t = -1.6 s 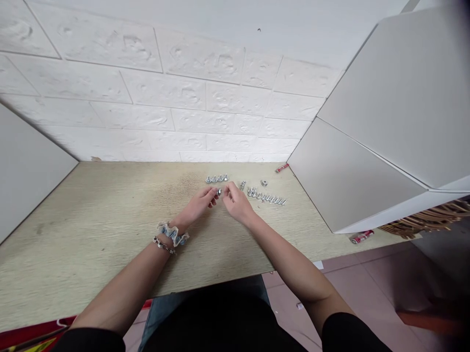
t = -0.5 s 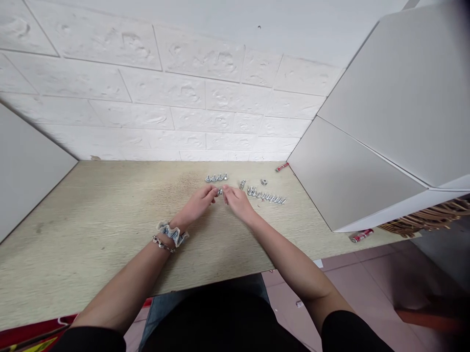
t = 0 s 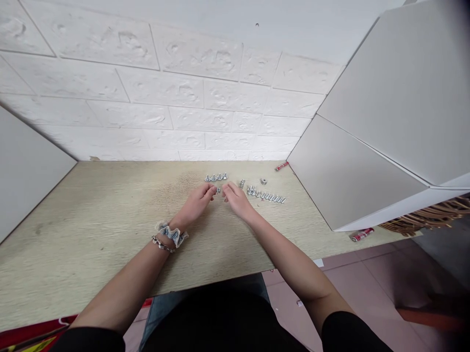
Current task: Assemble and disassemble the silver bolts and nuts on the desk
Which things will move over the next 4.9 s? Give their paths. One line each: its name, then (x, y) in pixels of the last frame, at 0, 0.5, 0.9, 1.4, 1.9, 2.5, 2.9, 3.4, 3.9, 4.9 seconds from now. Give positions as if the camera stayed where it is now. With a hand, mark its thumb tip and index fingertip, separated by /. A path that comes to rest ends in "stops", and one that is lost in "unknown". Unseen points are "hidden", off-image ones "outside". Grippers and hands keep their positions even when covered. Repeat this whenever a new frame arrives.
silver hex nut: (219, 191) (219, 190) (218, 189) (220, 190) (221, 204) (221, 204) (221, 204) (237, 194) (236, 192) hidden
right hand: (223, 188)/(224, 195) (223, 189)/(223, 191) (224, 195)/(226, 182) (219, 194)/(221, 186) (218, 190)/(219, 194) (222, 195)/(221, 185) (222, 205)/(222, 209) (241, 193)/(237, 195) (238, 195)/(235, 197) (221, 188)/(220, 194)

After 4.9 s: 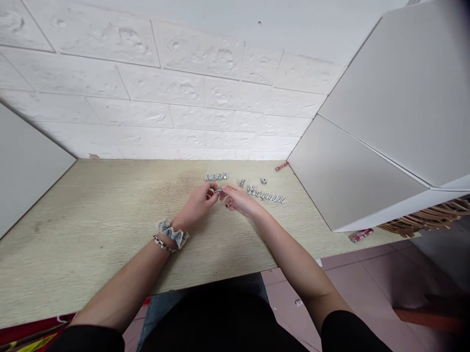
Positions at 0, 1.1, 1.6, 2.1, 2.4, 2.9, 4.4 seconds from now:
right hand: (221, 187)/(220, 193) (224, 190)/(227, 192) (218, 187)/(216, 193) (218, 189)/(216, 195) (218, 190)/(216, 196) (221, 198)/(212, 196) (217, 186)/(217, 193)

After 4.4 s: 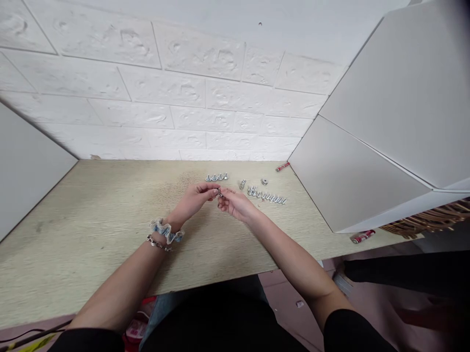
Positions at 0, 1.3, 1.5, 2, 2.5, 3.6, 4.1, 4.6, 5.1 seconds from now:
silver hex nut: (219, 192) hidden hidden (219, 192) (219, 188) (221, 187) (239, 187) (238, 192) (238, 192)
left hand: (220, 192)/(221, 189) (218, 191)/(217, 195) (217, 191)/(216, 197) (220, 192)/(218, 198) (222, 191)/(222, 192) (222, 189)/(220, 196) stops
right hand: (218, 187)/(218, 194) (218, 195)/(213, 197) (218, 196)/(212, 199) (220, 194)/(215, 190) (221, 189)/(221, 193) (224, 191)/(218, 186) (241, 190)/(238, 189) (244, 195)/(240, 199) (242, 195)/(239, 200)

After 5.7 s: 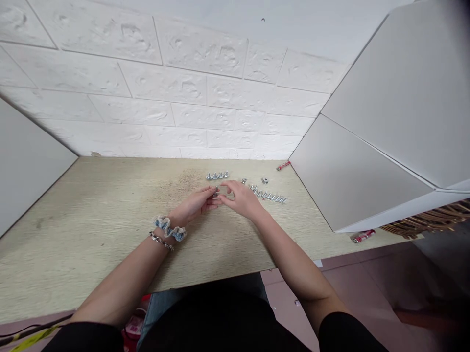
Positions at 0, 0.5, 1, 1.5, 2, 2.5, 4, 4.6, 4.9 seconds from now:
left hand: (219, 189)/(220, 192) (226, 198)/(228, 189) (224, 200)/(229, 191) (224, 198)/(229, 189) (222, 194)/(226, 188) (222, 193)/(225, 189) (222, 193)/(225, 189) (219, 189)/(223, 185) (218, 190)/(222, 183)
right hand: (220, 196)/(218, 186) (217, 204)/(216, 198) (220, 202)/(219, 197) (231, 190)/(229, 184) (269, 179)/(266, 176) (266, 181)/(264, 179) stops

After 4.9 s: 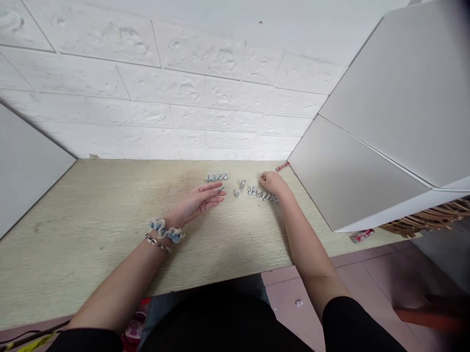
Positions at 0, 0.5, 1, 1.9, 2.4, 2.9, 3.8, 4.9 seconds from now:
silver bolt: (221, 190) (223, 193) (230, 190) (258, 188) hidden hidden hidden hidden
silver bolt with nuts: (208, 179) (208, 179) (208, 179) (208, 179) (207, 178) (206, 179) (216, 190) (214, 190)
left hand: (218, 191)/(222, 185) (222, 197)/(228, 188) (221, 194)/(221, 181) (203, 186)/(209, 184) (206, 193)/(211, 177) (207, 190)/(213, 179) (217, 190)/(220, 181) (215, 186)/(214, 198)
right hand: (262, 181)/(261, 180) (223, 194)/(220, 194) (234, 188)/(232, 189) (260, 184)/(263, 191) (258, 169)/(259, 178) (200, 207)/(207, 216) (219, 183)/(215, 196) (218, 194)/(213, 190)

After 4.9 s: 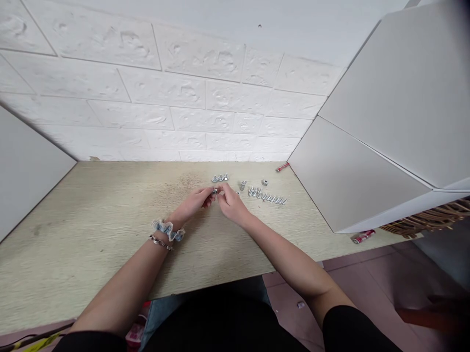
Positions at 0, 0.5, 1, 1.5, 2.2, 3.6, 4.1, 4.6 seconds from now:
left hand: (216, 187)/(214, 200) (219, 190)/(219, 198) (218, 189)/(218, 199) (221, 189)/(220, 194) (222, 193)/(220, 192) (222, 195)/(221, 192) (217, 191)/(217, 201) (217, 194)/(218, 189)
right hand: (219, 196)/(213, 192) (220, 190)/(219, 198) (220, 191)/(219, 199) (223, 183)/(223, 200) (222, 186)/(224, 199) (221, 186)/(218, 199) (218, 190)/(218, 197) (220, 190)/(211, 186)

